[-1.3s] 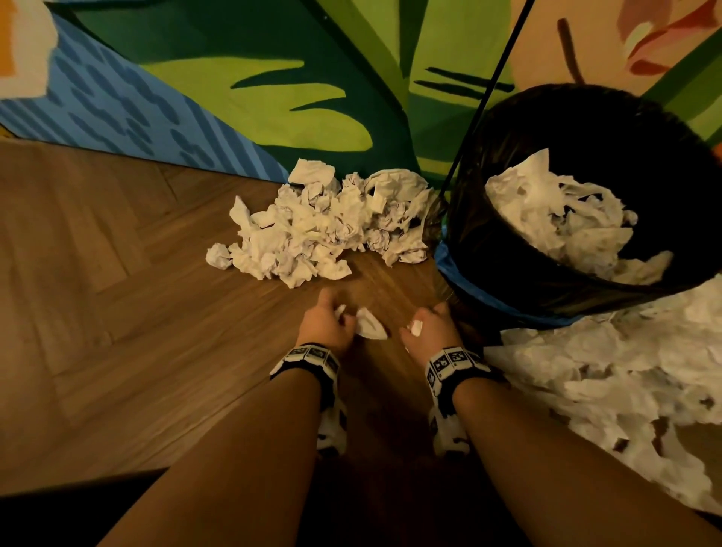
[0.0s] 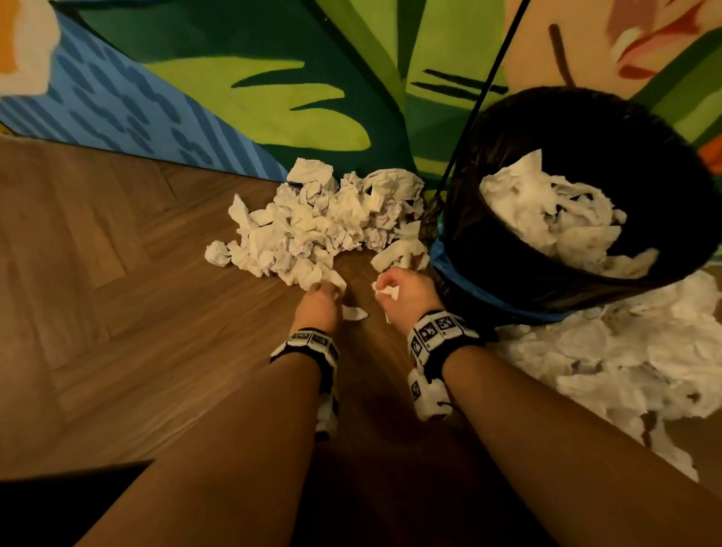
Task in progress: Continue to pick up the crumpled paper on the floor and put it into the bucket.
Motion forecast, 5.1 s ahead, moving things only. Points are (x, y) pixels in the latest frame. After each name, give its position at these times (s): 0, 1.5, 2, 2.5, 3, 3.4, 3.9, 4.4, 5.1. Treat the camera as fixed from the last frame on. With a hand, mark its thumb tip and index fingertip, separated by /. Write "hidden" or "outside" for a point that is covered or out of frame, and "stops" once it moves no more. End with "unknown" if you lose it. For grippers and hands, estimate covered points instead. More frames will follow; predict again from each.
crumpled white paper scraps: (347, 310) (539, 201) hidden hidden hidden hidden hidden hidden hidden
crumpled white paper wad: (389, 293) (600, 198) hidden hidden hidden hidden hidden hidden hidden
crumpled white paper sheet: (399, 254) (399, 254) (399, 254) (399, 254) (399, 254) (402, 250) (405, 246) (378, 275) (354, 273)
left hand: (338, 297)/(333, 288) (539, 212)/(550, 184) (561, 209)/(503, 239) (576, 205)/(522, 236) (408, 77)/(418, 115) (333, 253)/(339, 250) (392, 274)/(401, 255) (365, 303)/(363, 287) (341, 303)/(350, 306)
right hand: (380, 293)/(378, 289) (578, 211)/(615, 172) (595, 236)/(575, 246) (597, 251)/(577, 264) (501, 127)/(471, 76) (374, 266)/(359, 255) (397, 323)/(397, 313) (405, 302)/(390, 284) (392, 311)/(355, 288)

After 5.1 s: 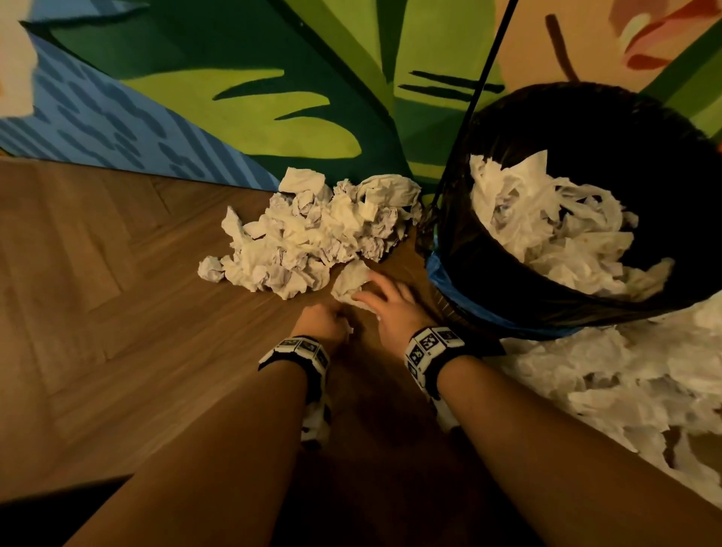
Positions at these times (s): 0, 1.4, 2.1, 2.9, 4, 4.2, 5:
crumpled white paper sheet: (353, 283) (437, 343) hidden hidden hidden hidden hidden
small white paper wad: (347, 327) (404, 293) (389, 140) hidden hidden hidden hidden
handful of crumpled white paper: hidden hidden hidden hidden (305, 247) (307, 250) (288, 295)
handful of white paper scraps: hidden hidden hidden hidden (340, 243) (341, 245) (358, 292)
left hand: (338, 317)/(348, 319) (409, 300)/(408, 275) (422, 134)/(416, 132) (511, 90)/(531, 91) (302, 254)/(304, 224) (303, 257)/(299, 236) (298, 291)/(288, 287)
right hand: (392, 323)/(352, 301) (427, 342)/(417, 344) (408, 191)/(398, 215) (612, 151)/(623, 104) (343, 256)/(329, 221) (342, 253)/(340, 232) (367, 282)/(355, 281)

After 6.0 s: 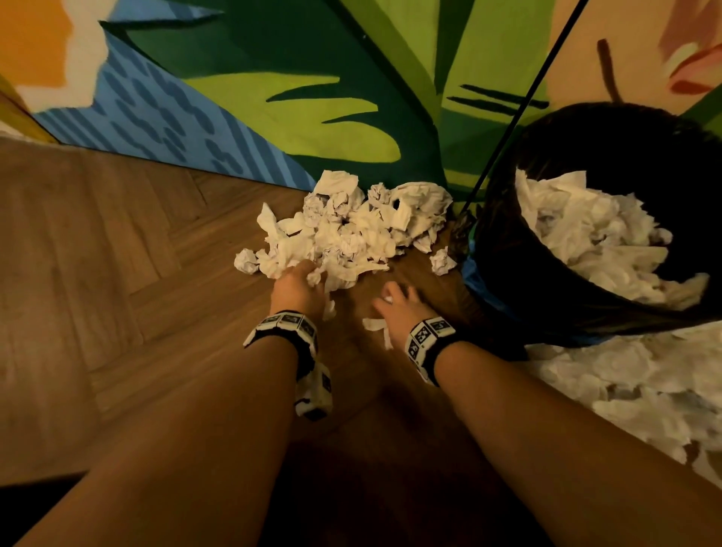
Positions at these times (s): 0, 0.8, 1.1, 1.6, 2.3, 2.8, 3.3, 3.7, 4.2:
handful of crumpled white paper: (317, 282) (382, 220) (516, 92) (573, 216) hidden hidden hidden hidden hidden
handful of white paper scraps: (381, 324) (477, 334) (705, 142) (621, 224) hidden hidden hidden hidden hidden
small crumpled paper ball: (442, 262) (442, 262) (442, 262) (442, 262) (442, 262) (442, 262) (442, 262) (436, 276) hidden
bunch of crumpled white paper: hidden hidden hidden hidden hidden (344, 267) (344, 267) (347, 279) (392, 316)
left hand: (322, 274)/(318, 269) (386, 247)/(382, 229) (546, 98)/(499, 117) (582, 238)/(562, 224) (640, 151)/(578, 210) (360, 130)/(369, 193) (349, 310)/(339, 295) (362, 312)/(368, 299) (363, 316)/(375, 317)
right hand: (396, 330)/(376, 309) (444, 288)/(466, 305) (637, 146)/(691, 191) (609, 240)/(615, 219) (649, 165)/(632, 208) (420, 121)/(420, 155) (410, 294)/(413, 263) (407, 294)/(416, 276) (410, 317)/(412, 306)

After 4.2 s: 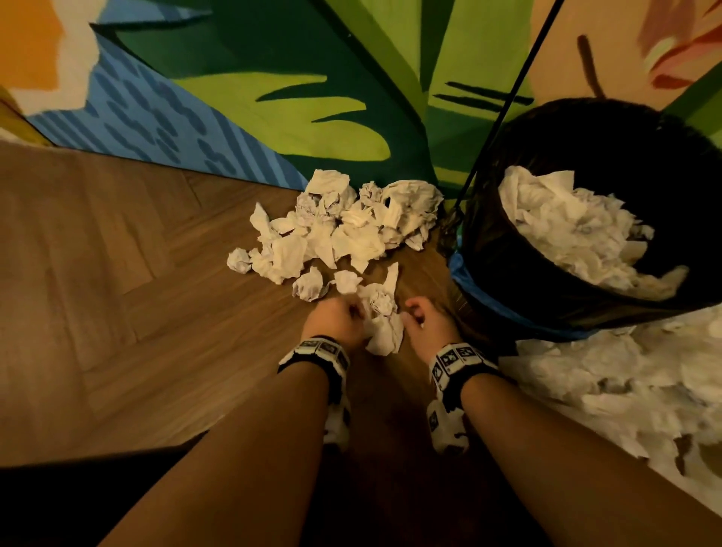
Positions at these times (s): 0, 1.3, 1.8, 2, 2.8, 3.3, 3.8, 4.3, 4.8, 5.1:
bunch of crumpled white paper: (381, 312) (394, 313) (398, 325) (415, 338) (717, 72) (624, 238) (616, 250) (616, 250) hidden hidden
left hand: (355, 314)/(367, 314) (364, 292)/(361, 298) (347, 321)/(343, 313) (346, 313)/(349, 308) outside/(704, 71) (559, 211)/(573, 188) (592, 230)/(538, 248) (599, 208)/(552, 239) (353, 138)/(366, 173) (315, 284)/(313, 277)
right hand: (402, 314)/(404, 304) (396, 290)/(410, 299) (398, 334)/(389, 324) (420, 349)/(408, 341) (625, 137)/outside (650, 258)/(636, 221) (622, 249)/(639, 268) (664, 197)/(637, 194) (446, 139)/(419, 99) (358, 255)/(344, 246)

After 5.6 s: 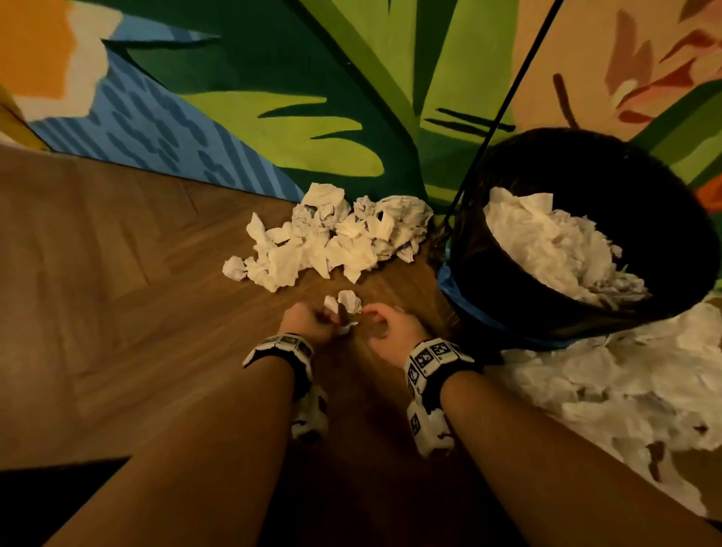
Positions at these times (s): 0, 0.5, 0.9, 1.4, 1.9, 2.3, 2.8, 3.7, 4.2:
crumpled white paper ball: (335, 316) (364, 316) (336, 303) (303, 287) (293, 303) (307, 293) (331, 255) (545, 131) (551, 152)
small crumpled paper ball: (350, 301) (406, 326) (392, 335) (408, 337) (420, 346) (415, 341) (380, 299) (630, 162) (680, 161)
left hand: (341, 324)/(339, 322) (363, 324)/(371, 302) (367, 314)/(381, 316) (306, 290)/(297, 276) (304, 315)/(285, 308) (299, 302)/(300, 301) (349, 244)/(349, 256) (576, 174)/(602, 100) (601, 162)/(581, 171)
right hand: (372, 338)/(361, 313) (396, 327)/(393, 330) (383, 340)/(378, 324) (397, 343)/(398, 339) (404, 352)/(409, 349) (400, 346)/(404, 344) (361, 301)/(352, 287) (626, 145)/(610, 160) (642, 150)/(655, 108)

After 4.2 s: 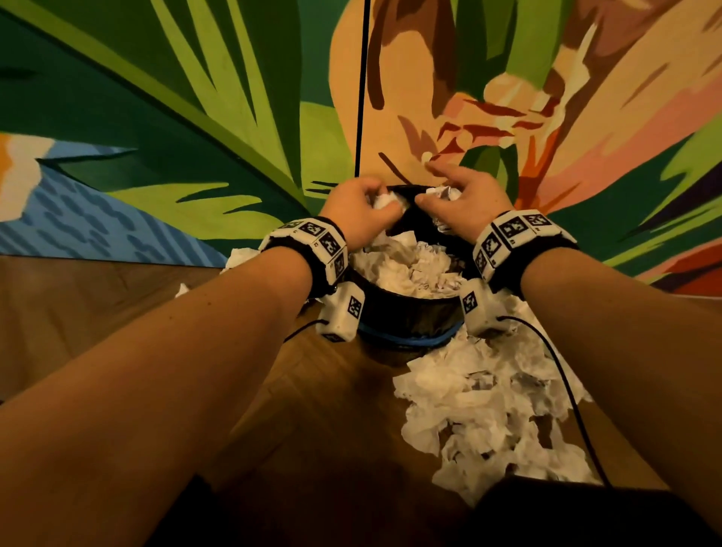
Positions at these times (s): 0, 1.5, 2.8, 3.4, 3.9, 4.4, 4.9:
crumpled white paper clump: hidden (229, 307) (215, 324) (256, 328) (259, 331) (317, 182) (388, 264)
bunch of crumpled paper strips: hidden (269, 303) (298, 319) (290, 326) (286, 336) (384, 204) (410, 277)
left hand: (399, 204)/(387, 211) (242, 332)/(229, 314) (216, 334)/(216, 334) (273, 343)/(266, 331) (263, 335)/(271, 330) (308, 187)/(330, 180) (399, 267)/(391, 263)
right hand: (418, 193)/(424, 169) (281, 331)/(275, 315) (299, 325)/(293, 318) (282, 337)/(282, 335) (299, 329)/(273, 319) (377, 170)/(357, 185) (412, 264)/(432, 290)

